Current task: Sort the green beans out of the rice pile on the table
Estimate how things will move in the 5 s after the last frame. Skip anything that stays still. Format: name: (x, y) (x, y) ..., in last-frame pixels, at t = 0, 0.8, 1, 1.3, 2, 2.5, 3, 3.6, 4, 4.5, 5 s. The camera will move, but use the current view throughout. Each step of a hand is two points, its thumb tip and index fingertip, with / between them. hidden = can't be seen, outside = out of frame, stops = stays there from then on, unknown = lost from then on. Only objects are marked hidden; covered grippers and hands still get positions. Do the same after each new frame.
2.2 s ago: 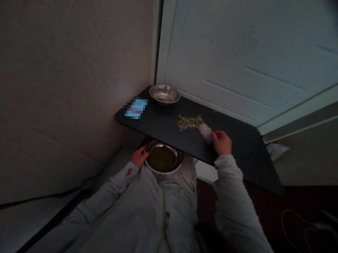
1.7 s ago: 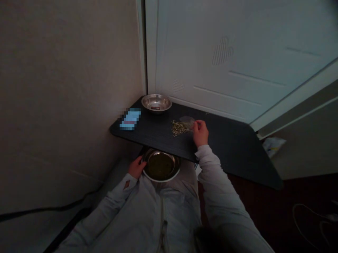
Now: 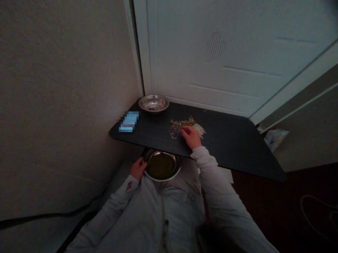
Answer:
clear plastic scraper: (176, 130) (174, 133) (175, 134) (172, 138) (170, 139) (169, 141) (166, 146) (182, 135) (182, 138) (181, 139) (179, 139)
right hand: (182, 131)/(181, 129) (181, 134)/(179, 132) (181, 135)/(179, 133) (179, 138)/(177, 137) (177, 139)/(176, 138) (176, 142)/(174, 140) (174, 147)/(173, 146) (190, 135)/(189, 134) (190, 136)/(188, 136) (189, 136)/(187, 137) (187, 137)/(186, 137)

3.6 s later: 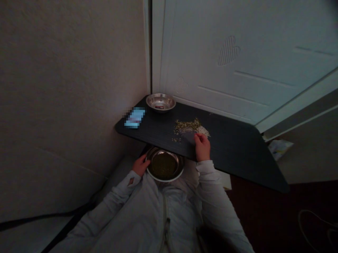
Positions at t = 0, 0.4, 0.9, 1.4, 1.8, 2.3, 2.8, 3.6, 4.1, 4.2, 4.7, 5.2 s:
clear plastic scraper: (188, 135) (188, 138) (186, 139) (185, 139) (184, 140) (186, 141) (186, 140) (179, 141) (174, 143) (173, 144) (175, 143) (184, 138)
right hand: (196, 136)/(195, 135) (196, 137)/(194, 137) (195, 137)/(193, 138) (193, 138)/(192, 138) (193, 138)/(191, 138) (195, 138)/(193, 139) (195, 138)/(193, 138) (186, 141)/(185, 141) (182, 144)/(182, 145) (182, 144)/(181, 145) (183, 144)/(182, 145) (192, 137)/(191, 137)

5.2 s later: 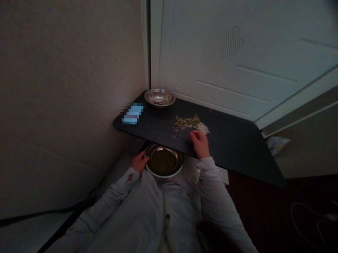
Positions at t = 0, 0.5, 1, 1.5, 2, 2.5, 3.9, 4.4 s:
clear plastic scraper: (184, 134) (183, 135) (178, 136) (178, 137) (179, 137) (175, 140) (185, 140) (177, 140)
right hand: (192, 134)/(191, 134) (191, 135)/(190, 135) (187, 137)/(186, 137) (187, 138)/(186, 138) (187, 137)/(186, 137) (184, 140)/(182, 139) (194, 136)/(192, 137) (185, 141)/(184, 143)

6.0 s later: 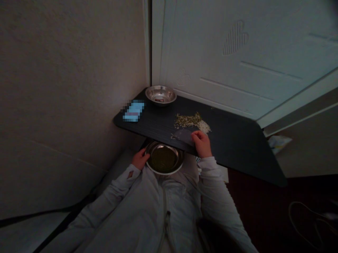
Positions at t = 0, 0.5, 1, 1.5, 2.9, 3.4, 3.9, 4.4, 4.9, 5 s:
clear plastic scraper: (184, 136) (178, 138) (181, 135) (193, 131) (186, 131) (185, 131) stops
right hand: (193, 135)/(192, 137) (186, 138)/(185, 139) (190, 136)/(189, 136) (201, 131)/(198, 132) (195, 131)/(193, 131) (194, 130)/(192, 130) (194, 130)/(191, 130) (192, 129)/(189, 130) (189, 131)/(187, 132) (192, 130)/(189, 131)

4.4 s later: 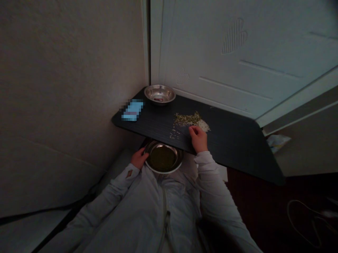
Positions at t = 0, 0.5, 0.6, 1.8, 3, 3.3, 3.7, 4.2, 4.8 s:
clear plastic scraper: (182, 130) (180, 131) (182, 131) (185, 136) (195, 133) (202, 133) (205, 129) (198, 124) (182, 119)
right hand: (191, 128)/(188, 129) (188, 130)/(186, 131) (191, 129)/(189, 130) (192, 135)/(192, 137) (195, 141)/(195, 141) (204, 136)/(203, 137) (211, 131)/(210, 131) (203, 124)/(202, 123) (188, 121)/(188, 120)

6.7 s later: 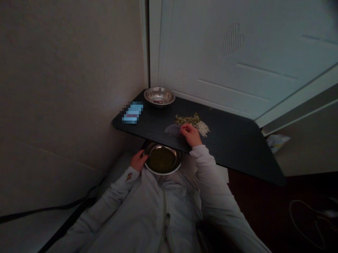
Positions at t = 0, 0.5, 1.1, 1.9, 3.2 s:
clear plastic scraper: (173, 130) (173, 130) (172, 132) (179, 133) (181, 133)
right hand: (181, 131)/(181, 129) (182, 131)/(182, 130) (181, 132)/(181, 131) (187, 130)/(187, 131) (189, 132)/(189, 133)

